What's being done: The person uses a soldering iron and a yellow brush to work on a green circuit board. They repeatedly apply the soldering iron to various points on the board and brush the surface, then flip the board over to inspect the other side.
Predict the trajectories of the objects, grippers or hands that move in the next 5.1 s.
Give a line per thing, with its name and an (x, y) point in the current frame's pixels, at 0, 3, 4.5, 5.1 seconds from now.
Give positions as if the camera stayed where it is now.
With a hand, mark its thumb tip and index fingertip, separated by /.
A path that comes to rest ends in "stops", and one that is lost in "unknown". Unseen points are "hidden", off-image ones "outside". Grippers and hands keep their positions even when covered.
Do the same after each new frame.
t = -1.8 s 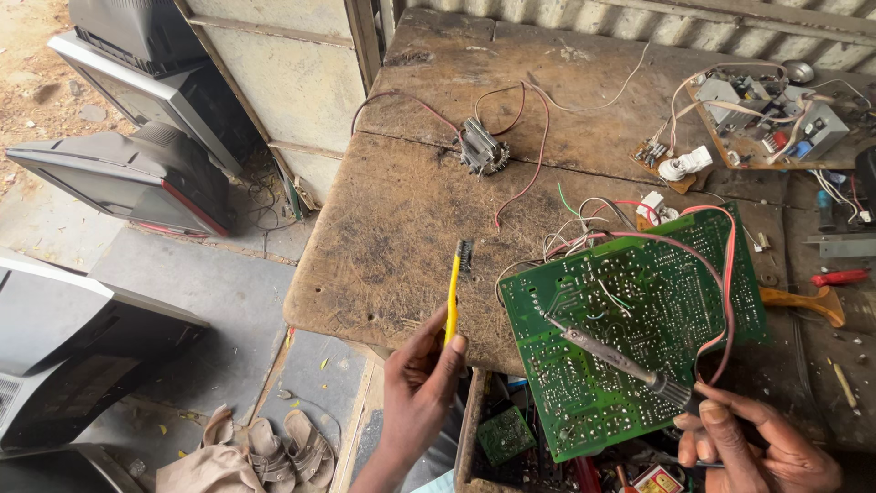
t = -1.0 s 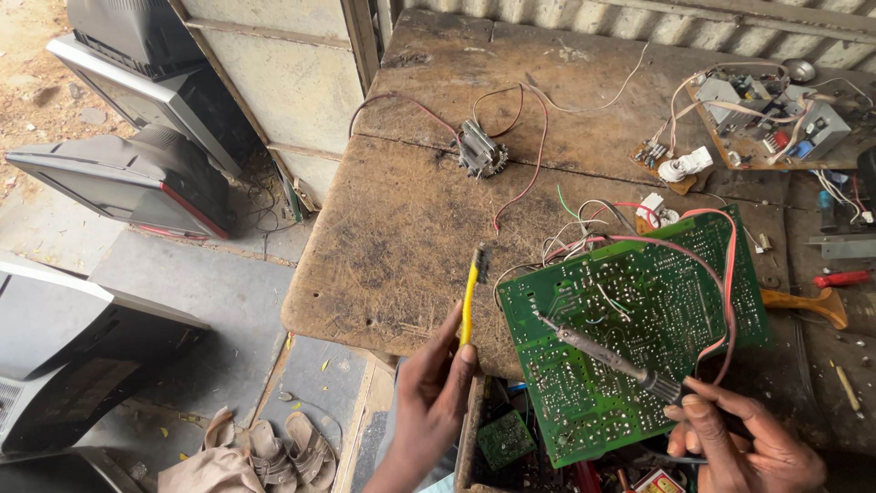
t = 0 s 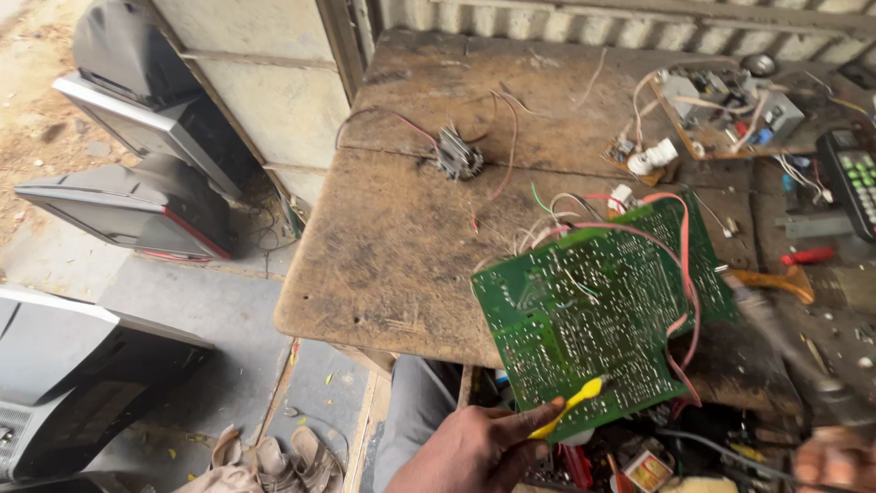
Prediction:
yellow toothbrush: (568, 407) (466, 471) stops
large green and orange circuit board: (600, 315) (600, 315) (580, 243) (553, 286)
black flyback transformer with red cable: hidden hidden (497, 254) (518, 336)
left hand: (544, 452)/(562, 404) (455, 351)/(434, 314) (523, 322)/(491, 212) (507, 392)/(501, 317)
right hand: (859, 434)/(821, 427) (756, 412)/(820, 387) (615, 265)/(624, 274) (595, 359)/(579, 349)

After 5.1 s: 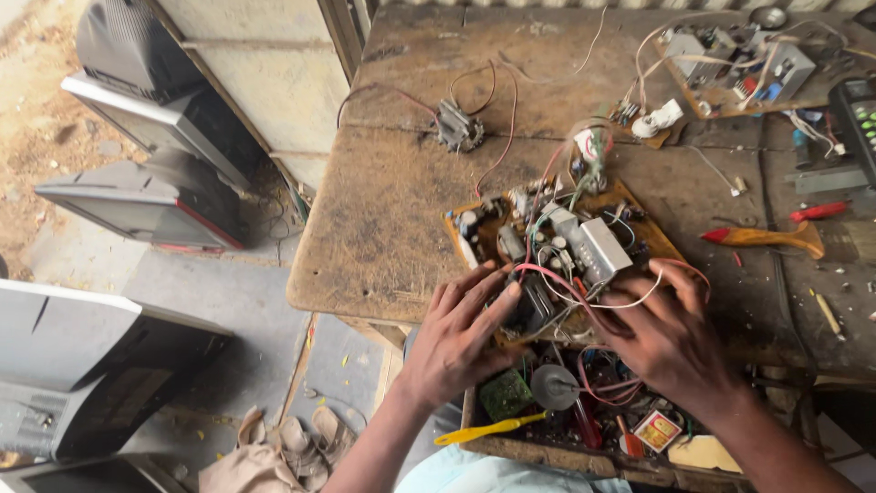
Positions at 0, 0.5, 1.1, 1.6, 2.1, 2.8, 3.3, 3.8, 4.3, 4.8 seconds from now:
large green and orange circuit board: (564, 257) (542, 259) (533, 255) (538, 251) (546, 257) (527, 265) (528, 268) (542, 260) stops
black flyback transformer with red cable: (531, 304) (512, 310) (506, 313) (507, 313) (532, 322) (622, 265) (642, 293) (731, 277) (824, 224) outside
left hand: (522, 357)/(514, 282) (524, 350)/(457, 270) (512, 352)/(469, 301) (503, 335)/(469, 300) (508, 342)/(470, 307) (513, 347)/(462, 305) (519, 350)/(465, 303) (524, 352)/(463, 294) (530, 352)/(472, 294) (530, 344)/(471, 288)
right hand: (607, 327)/(592, 317) (600, 402)/(601, 326) (532, 351)/(500, 283) (538, 355)/(499, 284) (555, 365)/(532, 305) (630, 308)/(635, 228) (651, 325)/(668, 262) (726, 319)/(762, 241) (813, 248)/(853, 168) (861, 55)/outside

